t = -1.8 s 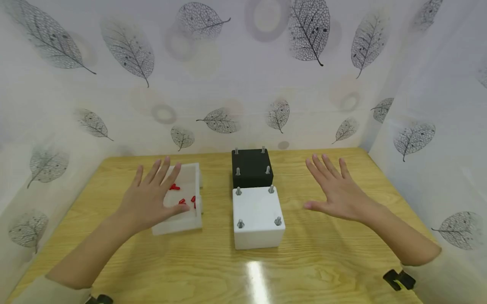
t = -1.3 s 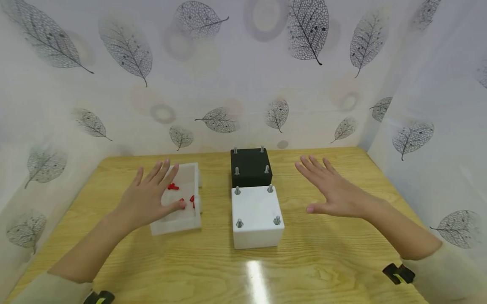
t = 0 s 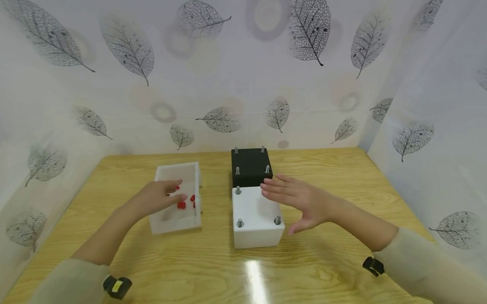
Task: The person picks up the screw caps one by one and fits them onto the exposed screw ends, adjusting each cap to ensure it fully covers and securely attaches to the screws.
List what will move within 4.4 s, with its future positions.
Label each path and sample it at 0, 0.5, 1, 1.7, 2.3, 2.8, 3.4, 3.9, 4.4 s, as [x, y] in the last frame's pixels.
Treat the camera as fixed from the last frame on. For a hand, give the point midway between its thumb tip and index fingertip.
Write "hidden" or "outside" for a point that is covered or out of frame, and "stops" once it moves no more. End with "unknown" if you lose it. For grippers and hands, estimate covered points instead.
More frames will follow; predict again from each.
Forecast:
left hand: [183, 189] [185, 192] [187, 195] [188, 197] [191, 197] [192, 199] [191, 195] [191, 192] [190, 196]
right hand: [275, 214] [267, 223] [264, 228] [256, 224] stops

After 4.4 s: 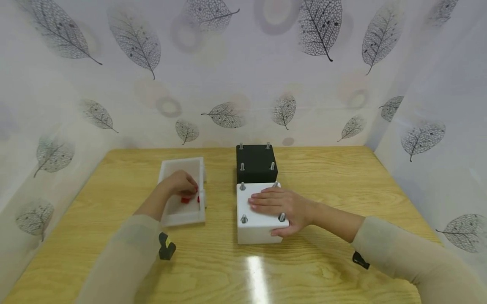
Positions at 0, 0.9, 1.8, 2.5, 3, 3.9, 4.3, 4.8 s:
red screw cap: hidden [195, 190] [195, 177] [200, 168] [210, 167] hidden hidden hidden
left hand: [195, 191] [195, 189] [196, 175] [200, 165] [210, 166] [241, 165] [257, 168] [267, 175]

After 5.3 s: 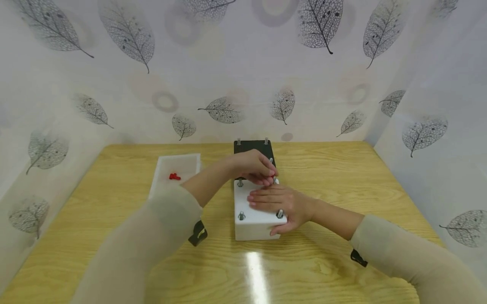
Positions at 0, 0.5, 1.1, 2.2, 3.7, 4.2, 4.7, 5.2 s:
left hand: [274, 176] [277, 175] [275, 180] [243, 167] [190, 180] [182, 192] stops

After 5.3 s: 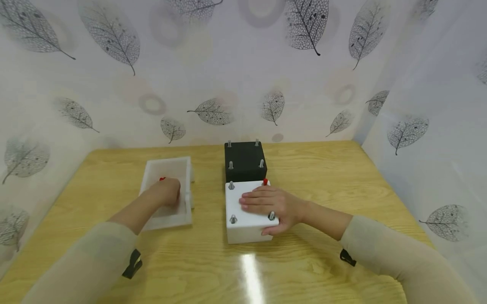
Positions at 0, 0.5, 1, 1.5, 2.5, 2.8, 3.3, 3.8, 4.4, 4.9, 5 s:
red screw cap: hidden hidden hidden hidden [178, 192] [180, 191] [186, 188] [197, 190] [217, 198] [233, 200] [238, 201]

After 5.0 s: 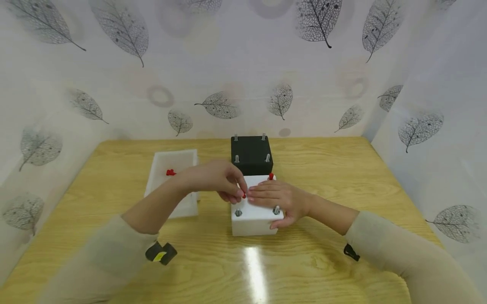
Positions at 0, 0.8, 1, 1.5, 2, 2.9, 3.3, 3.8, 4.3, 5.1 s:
red screw cap: [244, 196] [271, 205] [276, 207] stops
left hand: [243, 196] [269, 207] [273, 208] [277, 208] [277, 209] [274, 206] [264, 194] [246, 187] [229, 184] [198, 176]
right hand: [259, 214] [266, 217] [269, 216] [271, 218] [272, 220] [267, 218] [262, 215] stops

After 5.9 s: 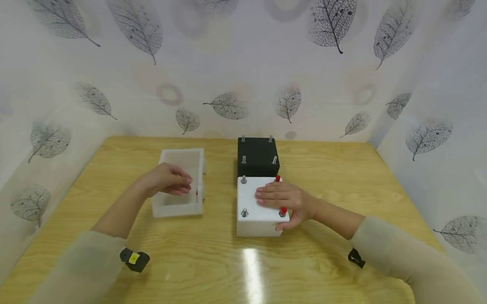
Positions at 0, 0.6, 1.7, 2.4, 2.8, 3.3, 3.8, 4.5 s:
left hand: [189, 182] [193, 186] [198, 193] [196, 200] [193, 194] [194, 194] [196, 191] [194, 184]

